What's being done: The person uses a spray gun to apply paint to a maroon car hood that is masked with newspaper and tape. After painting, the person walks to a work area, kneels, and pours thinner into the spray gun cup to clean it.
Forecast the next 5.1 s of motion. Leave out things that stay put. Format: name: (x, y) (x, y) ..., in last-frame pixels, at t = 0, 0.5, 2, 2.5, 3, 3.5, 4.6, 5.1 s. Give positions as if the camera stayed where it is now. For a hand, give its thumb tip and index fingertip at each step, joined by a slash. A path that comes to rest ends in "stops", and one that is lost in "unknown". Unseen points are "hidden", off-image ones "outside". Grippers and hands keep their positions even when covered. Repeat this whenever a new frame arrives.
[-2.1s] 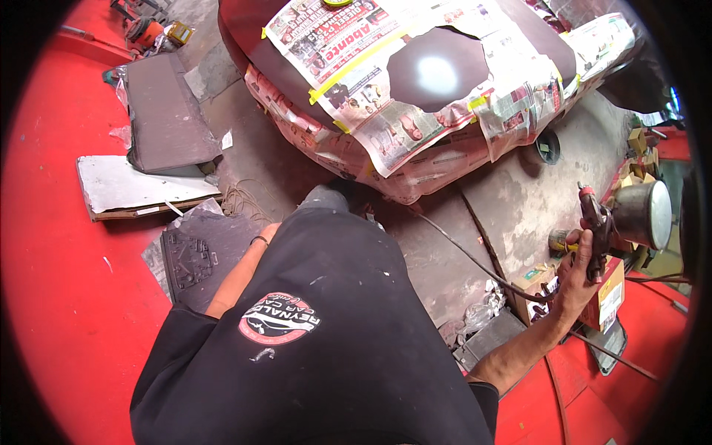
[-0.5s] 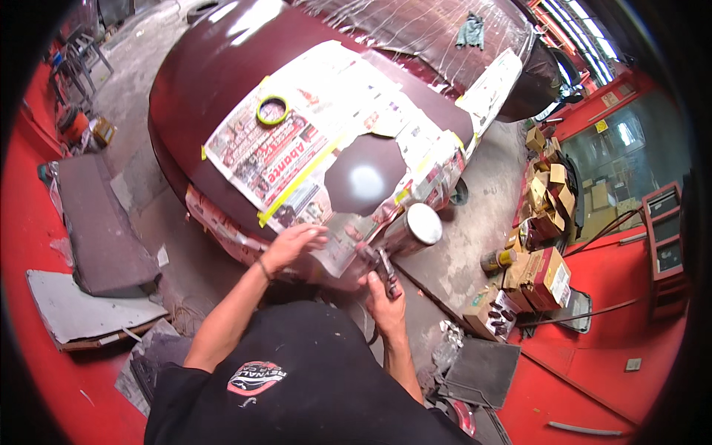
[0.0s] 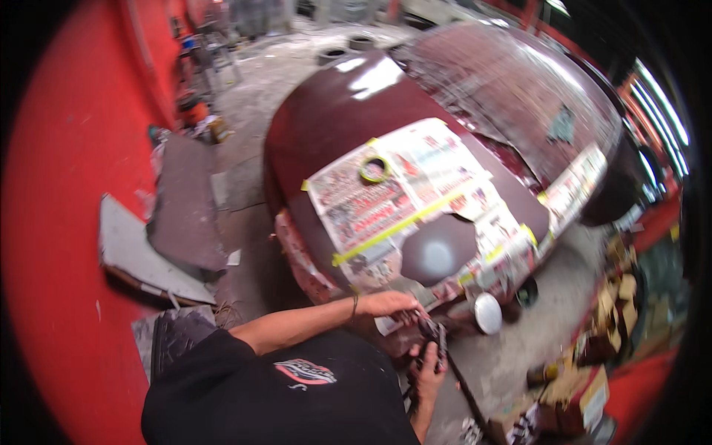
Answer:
metal spray gun with paint cup and air hose: (443, 329) (490, 323) (484, 318) (484, 316) (482, 319) (481, 317) (482, 319) (474, 303)
left hand: (412, 304)/(420, 313) (281, 350)/(277, 352) (284, 351)/(282, 354) unknown
right hand: (430, 344)/(423, 338) (476, 329)/(466, 327) (469, 327)/(462, 325) (467, 326)/(460, 324) (465, 328)/(459, 326) (465, 326)/(460, 326) (465, 329)/(459, 327) (456, 315)/(449, 313)

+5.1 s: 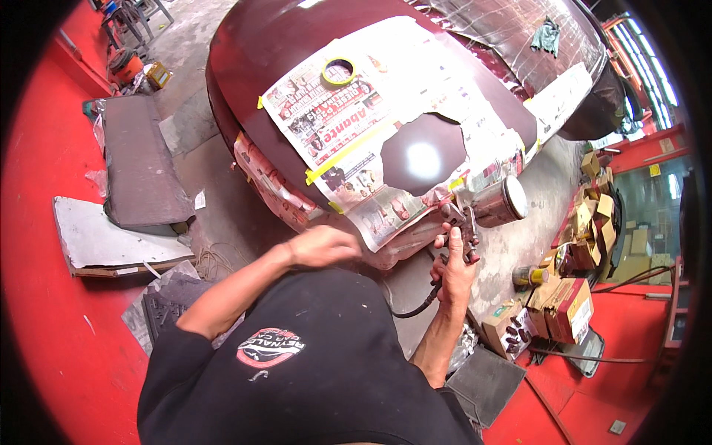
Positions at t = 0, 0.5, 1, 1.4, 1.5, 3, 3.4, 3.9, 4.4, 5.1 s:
metal spray gun with paint cup and air hose: (473, 216) (479, 236) (491, 243) (487, 233) (484, 229) (487, 224) (491, 212) (496, 214) (463, 223) (468, 211)
left hand: (352, 255)/(353, 257) (450, 174)/(458, 184) (433, 296)/(429, 302) (435, 301)/(436, 308) (433, 299)/(434, 304) (442, 279)/(441, 284) (450, 281)/(447, 282) (442, 277)/(440, 276) (366, 118)/(375, 108) (366, 115)/(374, 104)
right hand: (456, 230)/(445, 226) (458, 253)/(447, 248) (472, 255)/(460, 249) (469, 245)/(457, 239) (467, 244)/(455, 238) (470, 239)/(458, 234) (477, 228)/(463, 224) (484, 221)/(469, 218) (447, 225)/(437, 231) (450, 217)/(441, 225)

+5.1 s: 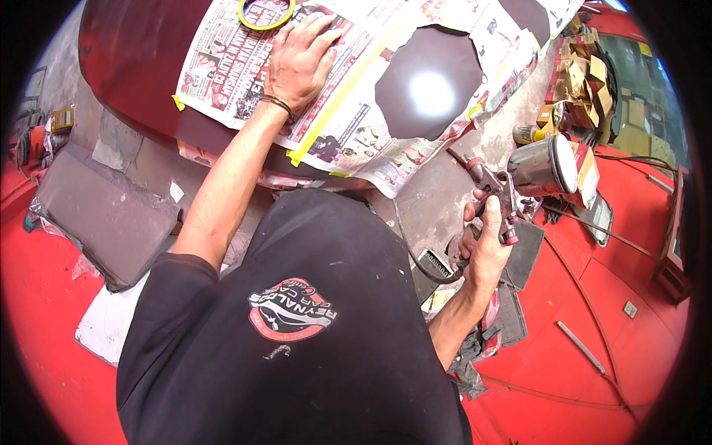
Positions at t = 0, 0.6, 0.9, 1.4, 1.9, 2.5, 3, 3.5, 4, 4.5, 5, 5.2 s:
metal spray gun with paint cup and air hose: (511, 184) (511, 194) (517, 192) (503, 197) (504, 197) (513, 197) (513, 194) (511, 190) (508, 191) (507, 193) (511, 192) (528, 200)
left hand: (333, 50)/(339, 31) (291, 59)/(282, 49) (275, 82)/(256, 80) stops
right hand: (494, 198)/(479, 194) (496, 207)/(482, 201) (503, 204)/(489, 198) (488, 212)/(475, 205) (490, 212)/(476, 204) (500, 211)/(487, 202) (502, 210)/(488, 200) (500, 210)/(485, 201) (500, 212)/(484, 202) (500, 214)/(483, 204) (505, 212)/(487, 202) (514, 212)/(498, 199)

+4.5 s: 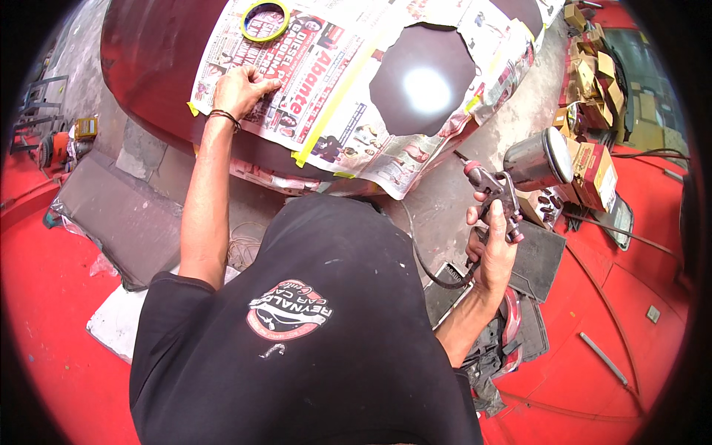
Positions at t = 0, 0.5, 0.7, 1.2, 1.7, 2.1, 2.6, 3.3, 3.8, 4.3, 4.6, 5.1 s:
metal spray gun with paint cup and air hose: (507, 180) (512, 179) (531, 186) (536, 184) (531, 180) (527, 175) (543, 152) (528, 165) (542, 170) (542, 170) (546, 157) (533, 148)
left hand: (279, 84)/(258, 89) (280, 84)/(258, 89) (280, 84)/(258, 89) (279, 83)/(258, 89) (280, 83)/(258, 89) (270, 87)/(265, 89) (328, 234)/(327, 228) (332, 268)/(333, 260) (334, 282)/(340, 279) (338, 286)/(342, 285) (335, 282)/(339, 280) (331, 277)/(335, 276)
right hand: (501, 202)/(485, 195) (506, 200)/(489, 193) (516, 199)/(500, 189) (522, 194)/(506, 185) (517, 192)/(499, 186) (516, 190)/(498, 183) (535, 166)/(516, 156) (517, 175)/(501, 168) (532, 177)/(516, 170) (536, 179)/(517, 171) (536, 166)/(518, 158) (522, 157)/(505, 152)

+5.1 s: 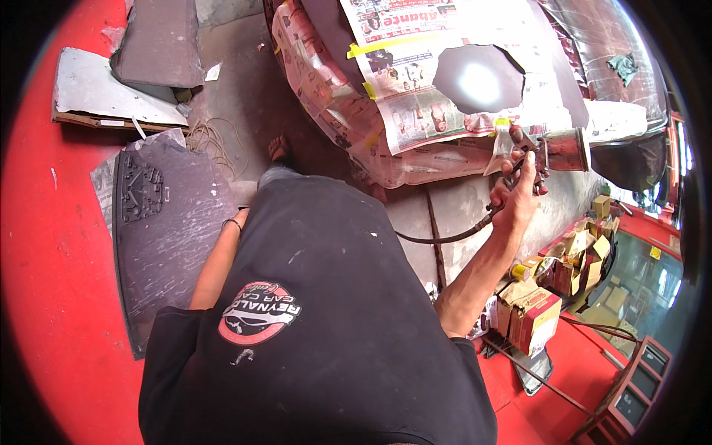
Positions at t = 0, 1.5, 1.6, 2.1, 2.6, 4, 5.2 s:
metal spray gun with paint cup and air hose: (542, 155) (546, 150) (548, 155) (537, 165) (372, 118) hidden outside
left hand: (255, 208)/(258, 214) (259, 213)/(262, 217) (259, 214)/(262, 218) (250, 211)/(253, 215) (229, 194)/(234, 198) (159, 94)/(160, 102) outside
right hand: (531, 153)/(515, 152) (537, 149)/(520, 146) (538, 151)/(521, 148) (521, 164)/(508, 165) (374, 137)/(357, 132) outside/(310, 2) outside

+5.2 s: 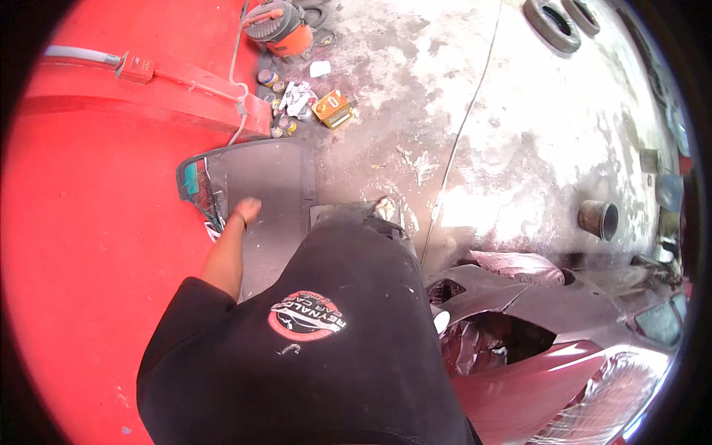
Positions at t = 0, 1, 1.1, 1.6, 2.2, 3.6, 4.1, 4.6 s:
metal spray gun with paint cup and air hose: (441, 323) hidden hidden (536, 51) hidden outside outside (353, 1)
left hand: (253, 209)/(251, 211) outside outside (372, 71)/(369, 79) outside outside outside (349, 0)/(330, 1)
right hand: (427, 334)/(429, 329) (499, 163)/(499, 166) (504, 138)/(503, 142) (527, 55)/(526, 59) unknown

